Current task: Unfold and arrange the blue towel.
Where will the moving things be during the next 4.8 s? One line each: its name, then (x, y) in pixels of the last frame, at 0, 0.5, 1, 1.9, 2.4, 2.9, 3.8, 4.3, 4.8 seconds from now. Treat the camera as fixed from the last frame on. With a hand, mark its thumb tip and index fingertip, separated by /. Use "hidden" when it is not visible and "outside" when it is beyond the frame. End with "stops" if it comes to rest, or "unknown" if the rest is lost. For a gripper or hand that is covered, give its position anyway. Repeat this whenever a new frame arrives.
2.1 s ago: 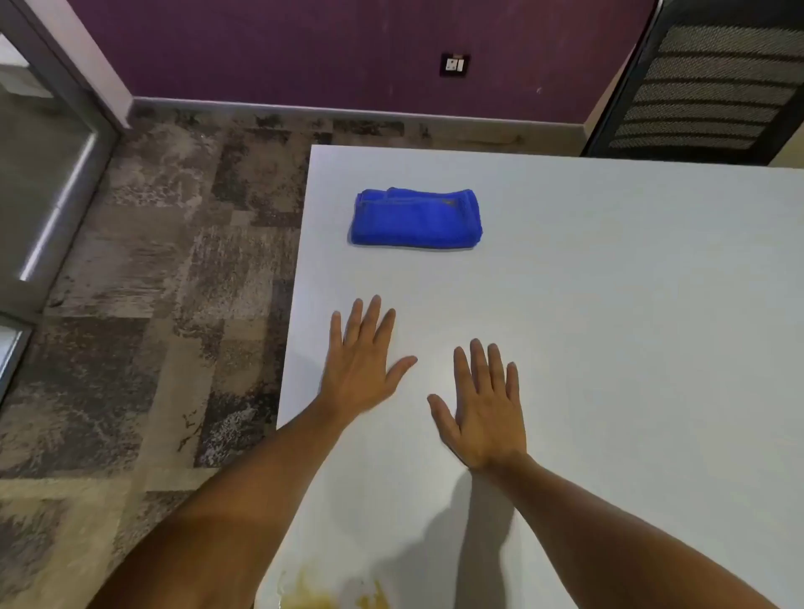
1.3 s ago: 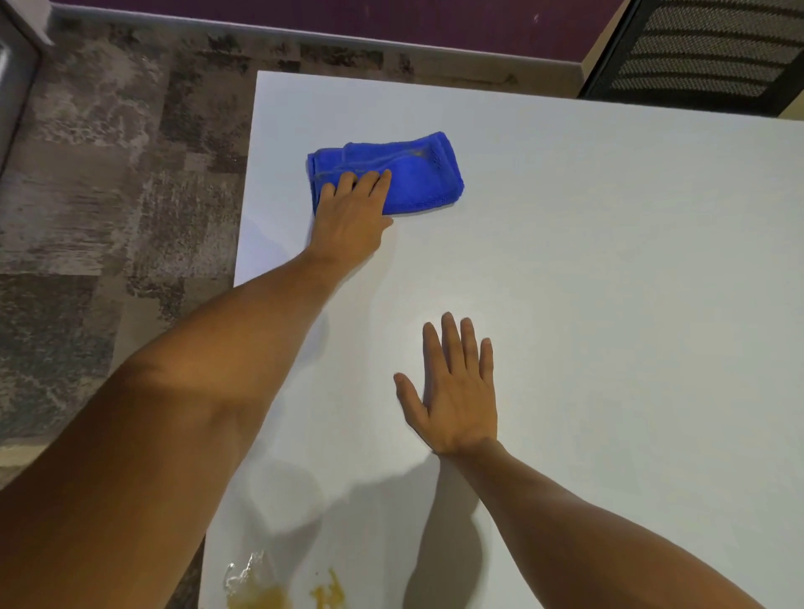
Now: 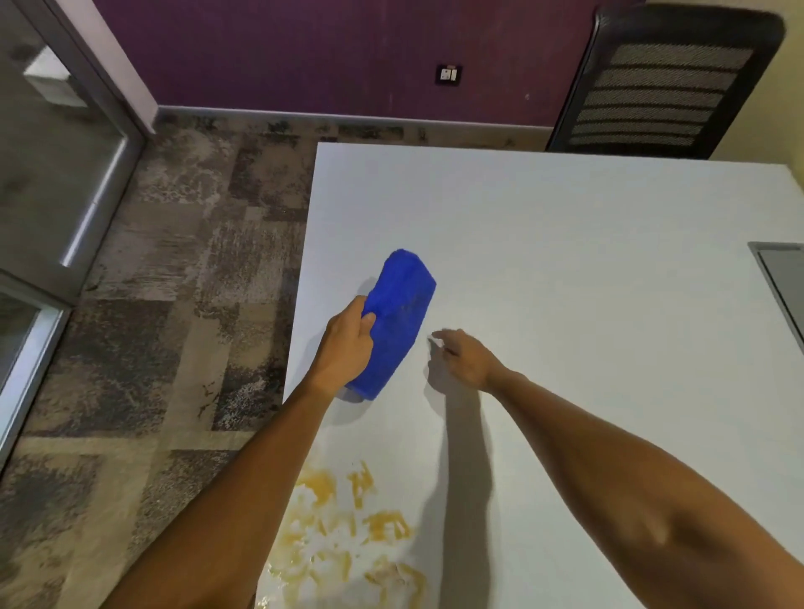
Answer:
blue towel: (392, 321) (455, 422) outside outside outside outside outside outside hidden
left hand: (367, 314)/(376, 321) (416, 396)/(428, 395) (492, 583)/(467, 539) outside outside outside outside outside outside
right hand: (444, 345)/(437, 333) (492, 410)/(493, 386) (545, 558)/(538, 527) outside outside outside outside outside outside

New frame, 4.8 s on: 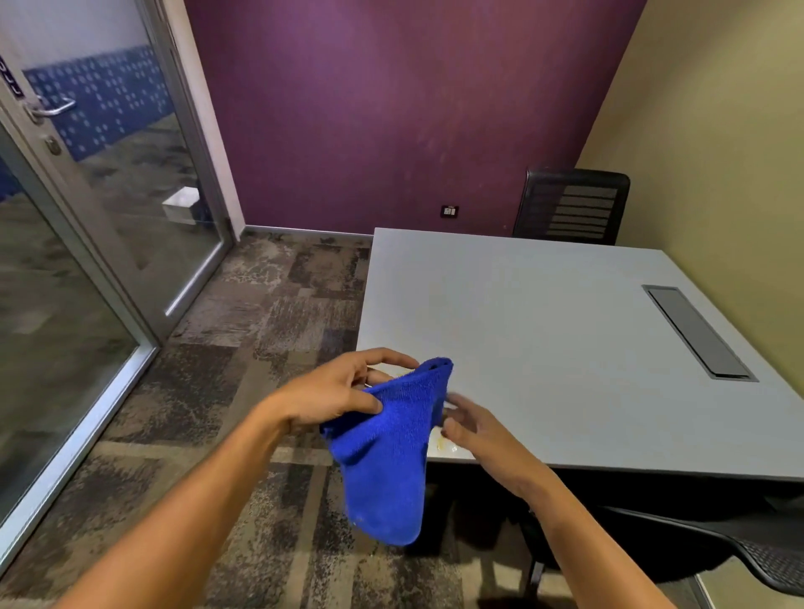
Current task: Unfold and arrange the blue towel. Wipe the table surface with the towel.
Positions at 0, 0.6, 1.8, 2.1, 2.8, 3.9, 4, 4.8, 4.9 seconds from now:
blue towel: (388, 446) (434, 427) (409, 441) (445, 416) (368, 413) (374, 339) (379, 343) (405, 397) (412, 413)
left hand: (378, 406)/(413, 365) (369, 392)/(391, 409) (374, 430)/(372, 415) (410, 386)/(403, 401) (365, 397)/(359, 393) (373, 347)/(385, 322) (398, 357)/(394, 333) (434, 406)/(425, 392) (440, 421)/(433, 409)
right hand: (428, 421)/(423, 399) (439, 394)/(425, 382) (441, 414)/(441, 411) (439, 398)/(451, 398) (460, 443)/(460, 408) (465, 402)/(491, 383) stops

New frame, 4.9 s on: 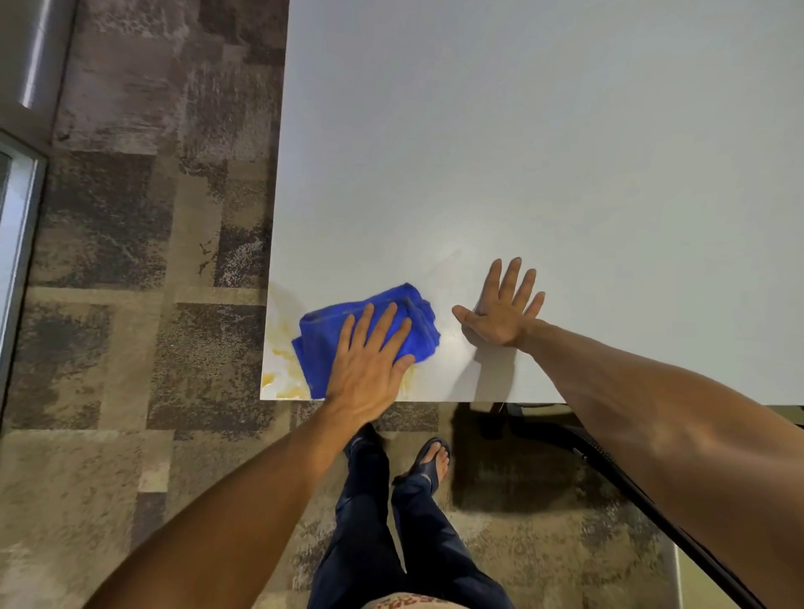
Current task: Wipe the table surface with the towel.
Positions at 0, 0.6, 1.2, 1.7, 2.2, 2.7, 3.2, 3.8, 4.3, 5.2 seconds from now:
blue towel: (366, 338) (366, 358) (299, 354) (306, 293) (285, 261) (296, 298) (283, 385) (297, 360) (302, 318) (319, 284)
left hand: (406, 355)/(399, 324) (408, 386)/(412, 346) (306, 394)/(344, 379) (325, 295)/(343, 283) (325, 272)/(311, 243) (311, 316)/(303, 290) (298, 392)/(299, 370) (279, 318)/(296, 309) (254, 273)/(304, 272) (368, 314)/(351, 264)
right hand: (449, 311)/(494, 268) (449, 311)/(494, 268) (444, 319)/(495, 267) (442, 321)/(496, 262) (441, 318)/(497, 258) (442, 324)/(494, 266) stops

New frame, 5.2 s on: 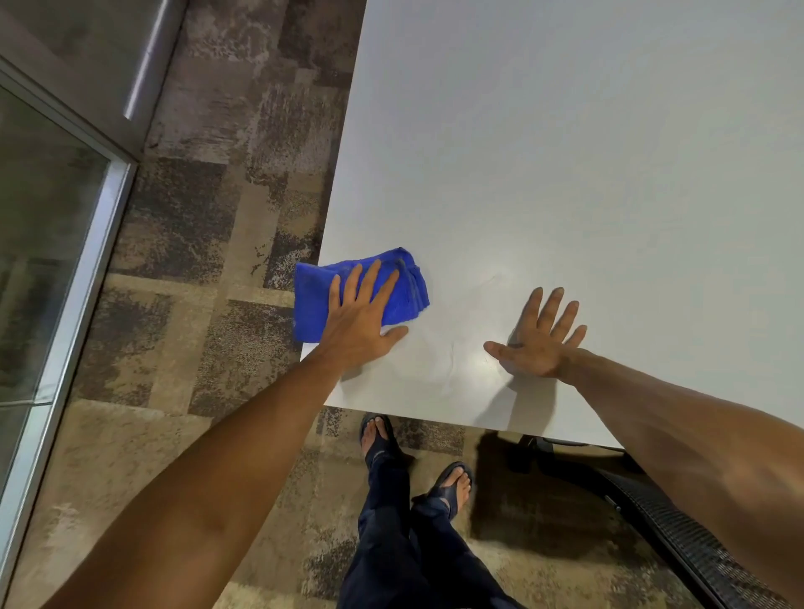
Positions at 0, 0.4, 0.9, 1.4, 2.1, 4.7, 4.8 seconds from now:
blue towel: (359, 295) (352, 352) (343, 367) (338, 285) (412, 374) (315, 345) (327, 275)
left hand: (403, 329)/(391, 279) (389, 372)/(387, 334) (379, 360)/(362, 324) (373, 279)/(361, 251) (452, 394)/(443, 352) (305, 331)/(319, 299) (316, 271)/(330, 260)
right hand: (478, 348)/(535, 296) (477, 350)/(535, 295) (477, 351)/(533, 296) (477, 345)/(538, 289) (474, 345)/(531, 296) (499, 303)/(540, 295) (491, 325)/(534, 299)

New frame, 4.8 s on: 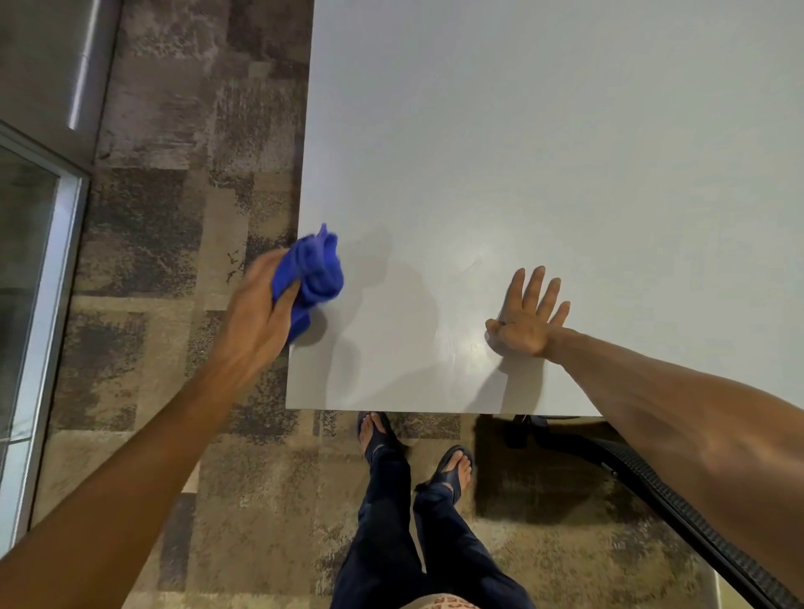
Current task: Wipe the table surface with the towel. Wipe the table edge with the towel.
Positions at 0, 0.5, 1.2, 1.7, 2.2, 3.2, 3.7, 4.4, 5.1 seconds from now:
blue towel: (305, 279) (346, 258) (406, 386) (369, 446) (348, 521) (346, 581) (362, 556) (388, 471) (410, 422)
left hand: (293, 276)/(307, 263) (385, 266)/(367, 235) (423, 429)/(437, 385) (402, 486)/(408, 444) (338, 526)/(342, 517) (313, 569)/(329, 552) (357, 553)/(340, 523) (369, 466)/(364, 449) (378, 425)/(386, 404)
right hand: (476, 311)/(516, 280) (481, 323)/(517, 278) (479, 325)/(514, 280) (491, 308)/(525, 272) (490, 351)/(506, 308) (468, 369)/(488, 329) stops

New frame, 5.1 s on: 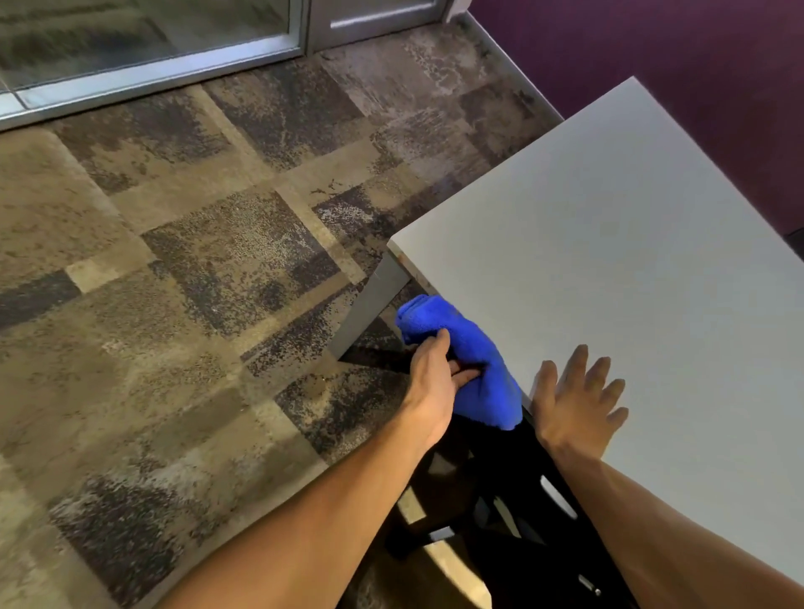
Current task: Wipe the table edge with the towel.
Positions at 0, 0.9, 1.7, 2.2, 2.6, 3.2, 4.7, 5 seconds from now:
blue towel: (464, 360) (458, 323) (406, 249) (337, 219) (350, 296) (326, 317) (430, 399) (492, 422)
left hand: (441, 333)/(452, 330) (461, 290)/(436, 310) (392, 227)/(359, 227) (313, 207)/(309, 211) (332, 283)/(345, 272) (316, 336)/(307, 299) (424, 404)/(411, 383) (484, 409)/(489, 400)
right hand: (552, 368)/(585, 353) (552, 366)/(584, 351) (552, 367)/(587, 351) (554, 367)/(587, 353) (554, 368)/(586, 353) (549, 365)/(577, 358) (535, 360)/(572, 349) (540, 365)/(574, 350)

